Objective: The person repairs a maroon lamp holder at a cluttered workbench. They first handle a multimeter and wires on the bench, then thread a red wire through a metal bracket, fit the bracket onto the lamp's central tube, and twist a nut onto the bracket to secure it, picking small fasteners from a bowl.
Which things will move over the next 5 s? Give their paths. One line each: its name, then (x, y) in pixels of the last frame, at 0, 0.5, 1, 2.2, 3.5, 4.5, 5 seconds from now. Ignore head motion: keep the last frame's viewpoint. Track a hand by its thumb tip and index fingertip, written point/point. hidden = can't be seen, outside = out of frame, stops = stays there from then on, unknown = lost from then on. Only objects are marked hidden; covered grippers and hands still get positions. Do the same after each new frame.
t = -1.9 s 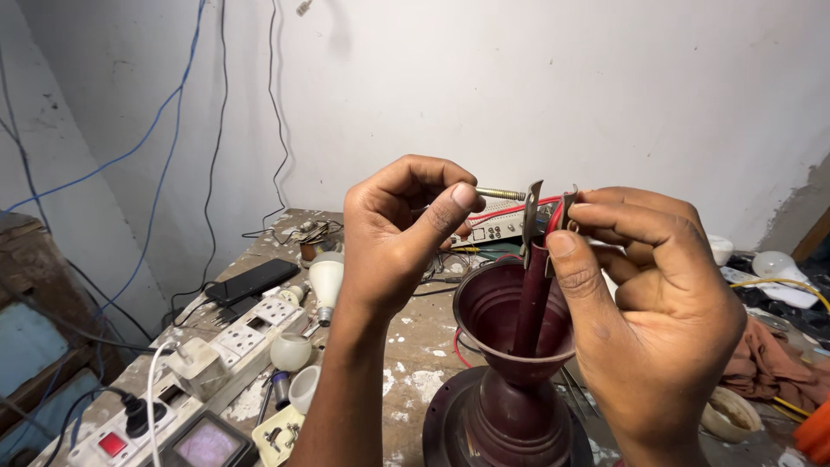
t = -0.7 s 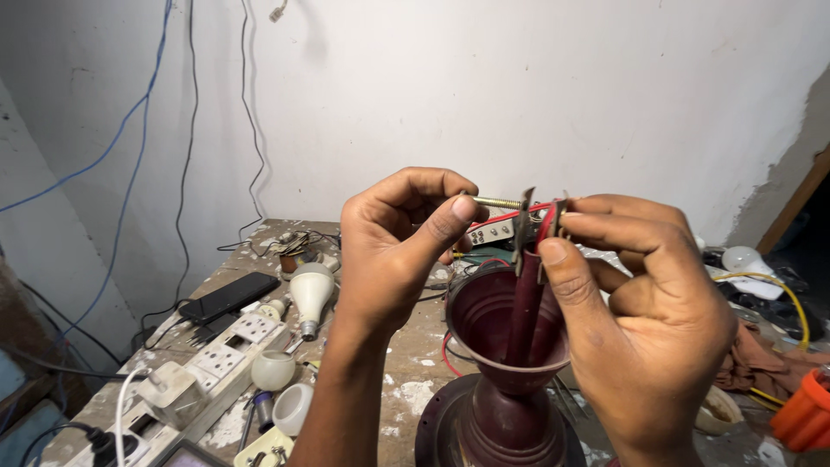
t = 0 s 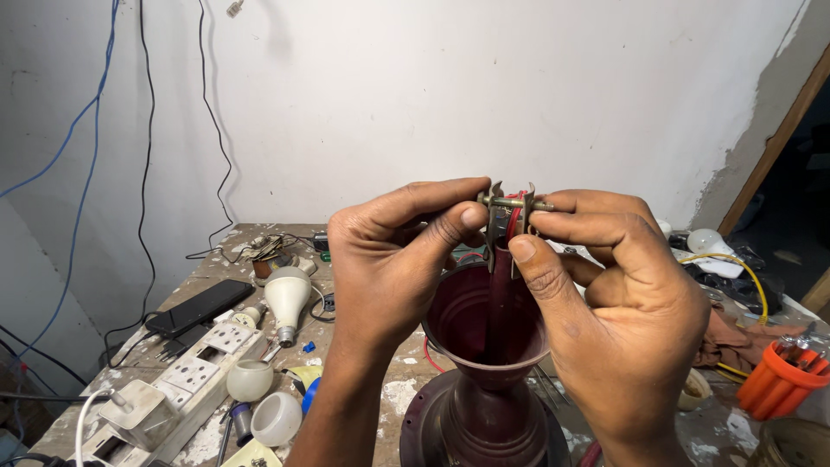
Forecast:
brass-coloured bolt: (514, 202) (533, 202) (550, 202) (538, 203) (532, 207) (539, 219) (539, 219)
forked metal bracket: (510, 218) (517, 211) (529, 210) (534, 213) (519, 210) (525, 235) (525, 235)
small metal nut: hidden hidden (589, 214) (565, 213) (552, 211) hidden hidden
left hand: (479, 209)/(478, 179) (527, 224)/(506, 172) (545, 227)/(519, 175) (540, 234)/(524, 175) (521, 232)/(503, 175) (561, 282)/(511, 199) outside
right hand: (523, 242)/(539, 221) (539, 254)/(544, 223) (583, 231)/(596, 211) (570, 222)/(578, 210) (552, 231)/(566, 191) (640, 281)/(663, 226) (786, 394)/(795, 365)

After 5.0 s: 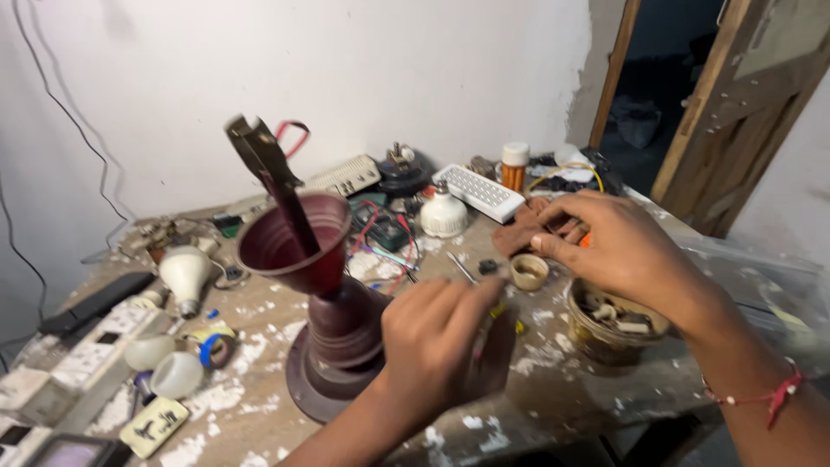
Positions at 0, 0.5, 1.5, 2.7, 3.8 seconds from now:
dark rubber roller: (488, 267) hidden hidden (283, 122) (301, 132)
left hand: (503, 308)/(502, 277) (481, 231)/(464, 228) (472, 243)/(455, 242) (197, 122)/(231, 109) (232, 132)/(248, 118)
right hand: (533, 243)/(547, 223) (550, 275)/(553, 256) (496, 266)/(488, 259) (301, 150)/(301, 115) (287, 136)/(305, 127)

